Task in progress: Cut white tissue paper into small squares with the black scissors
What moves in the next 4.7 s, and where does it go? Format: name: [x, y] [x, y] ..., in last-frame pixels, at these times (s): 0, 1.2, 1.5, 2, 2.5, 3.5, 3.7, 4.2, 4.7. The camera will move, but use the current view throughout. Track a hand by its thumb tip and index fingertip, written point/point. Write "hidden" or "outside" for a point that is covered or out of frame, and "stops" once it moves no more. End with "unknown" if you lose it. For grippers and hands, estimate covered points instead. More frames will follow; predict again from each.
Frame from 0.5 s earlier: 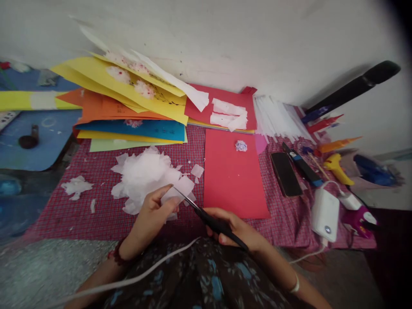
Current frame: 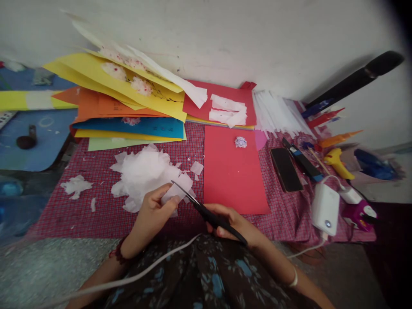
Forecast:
black scissors: [207, 214] [207, 212] [208, 213] [221, 195] [210, 203] [275, 130] [269, 115] [264, 115] [263, 120]
white tissue paper strip: [174, 191] [173, 190] [172, 191] [159, 198] [157, 193] [140, 164] [138, 159] [130, 161] [136, 216]
left hand: [179, 197]/[178, 204] [178, 195]/[178, 200] [180, 193]/[180, 197] [161, 182]/[166, 187] [169, 184]/[172, 181] unknown
right hand: [216, 234]/[197, 210] [209, 232]/[195, 212] [214, 238]/[195, 207] [224, 215]/[218, 190] [226, 215]/[212, 194] [268, 144]/[273, 131] [264, 126]/[270, 118] [260, 127]/[263, 118] [194, 197]/[187, 191]

